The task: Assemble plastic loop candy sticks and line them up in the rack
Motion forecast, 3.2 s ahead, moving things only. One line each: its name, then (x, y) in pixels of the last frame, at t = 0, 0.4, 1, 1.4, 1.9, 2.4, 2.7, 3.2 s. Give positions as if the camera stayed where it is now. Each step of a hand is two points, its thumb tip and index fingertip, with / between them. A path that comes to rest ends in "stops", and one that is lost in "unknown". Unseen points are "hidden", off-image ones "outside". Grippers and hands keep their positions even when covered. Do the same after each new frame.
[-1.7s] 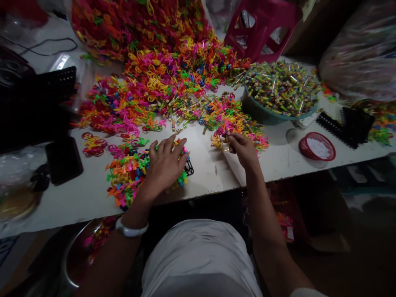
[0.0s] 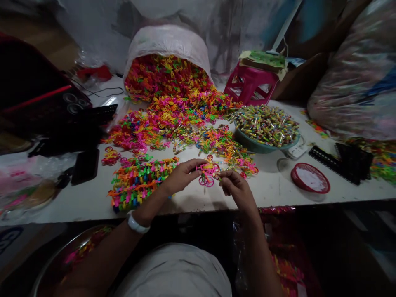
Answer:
plastic loop candy stick: (209, 170) (206, 169) (204, 162) (191, 171) (193, 175) (183, 186) (181, 187) (180, 186)
left hand: (205, 173)/(208, 163) (198, 162)/(197, 156) (201, 162)/(201, 158) (183, 163)/(189, 156) (182, 168)/(188, 162) (177, 174)/(184, 167) (179, 183)/(181, 177) (181, 185)/(181, 178)
right hand: (221, 178)/(220, 178) (220, 177)/(218, 177) (211, 169)/(210, 163) (197, 177)/(195, 175) (185, 180)/(186, 180) (180, 187)/(174, 185) (179, 188)/(176, 188) (178, 188)/(176, 189)

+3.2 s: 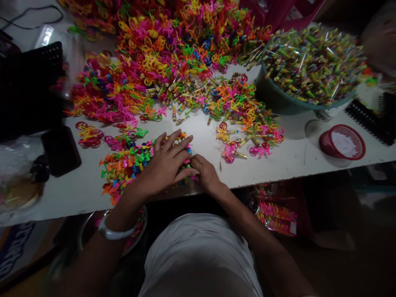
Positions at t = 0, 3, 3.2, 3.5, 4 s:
black rack filled with colorful candy sticks: (147, 169) (147, 169) (147, 169) (160, 167) (160, 169)

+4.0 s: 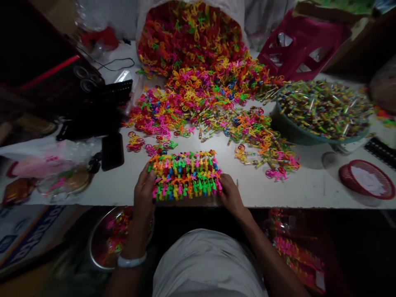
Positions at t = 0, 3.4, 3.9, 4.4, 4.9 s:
black rack filled with colorful candy sticks: (184, 176) (200, 179) stops
clear plastic bag: hidden hidden hidden (196, 104) (180, 133)

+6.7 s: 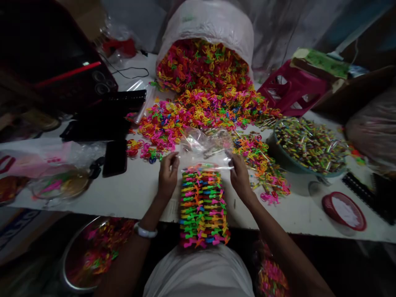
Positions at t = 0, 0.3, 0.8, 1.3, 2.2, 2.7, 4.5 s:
black rack filled with colorful candy sticks: (203, 207) (203, 207) (203, 207) (203, 207) (204, 217) (205, 222) (200, 220)
clear plastic bag: (204, 151) (199, 146) (204, 145) (200, 157) (205, 157) (206, 163) (198, 196)
left hand: (179, 161)/(178, 154) (184, 150)/(177, 150) (185, 156)/(183, 159) (182, 175)/(188, 168) (183, 181)/(186, 177) (190, 189)/(189, 179) (171, 207)/(170, 211)
right hand: (228, 162)/(223, 155) (221, 146)/(220, 146) (229, 149)/(227, 141) (221, 168)/(218, 156) (214, 181)/(212, 177) (215, 179)/(212, 179) (213, 211)/(208, 206)

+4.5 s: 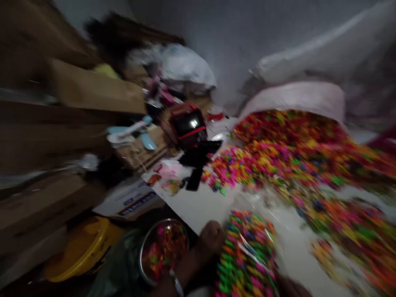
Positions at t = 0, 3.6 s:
black rack filled with colorful candy sticks: (247, 254) (321, 261)
clear plastic bag: (251, 235) (316, 263)
left hand: (224, 229)/(222, 235) (295, 240)/(291, 263)

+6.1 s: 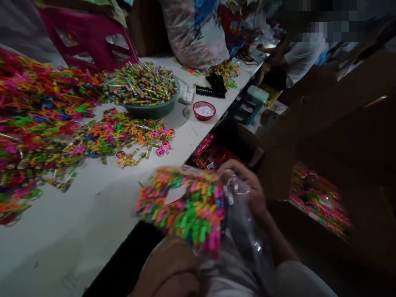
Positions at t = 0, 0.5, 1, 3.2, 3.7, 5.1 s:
black rack filled with colorful candy sticks: (183, 206) (222, 151) (212, 159) stops
clear plastic bag: (201, 208) (219, 159) (207, 163) stops
small white paper label: (176, 194) (226, 146) (211, 160) stops
small bunch of loop candy sticks: hidden hidden hidden hidden (140, 144) (90, 180)
right hand: (222, 173)/(219, 179) (232, 161)/(229, 162) (207, 176)/(206, 176) (146, 145)/(150, 136) (130, 133)/(130, 127) (111, 173)/(110, 174)

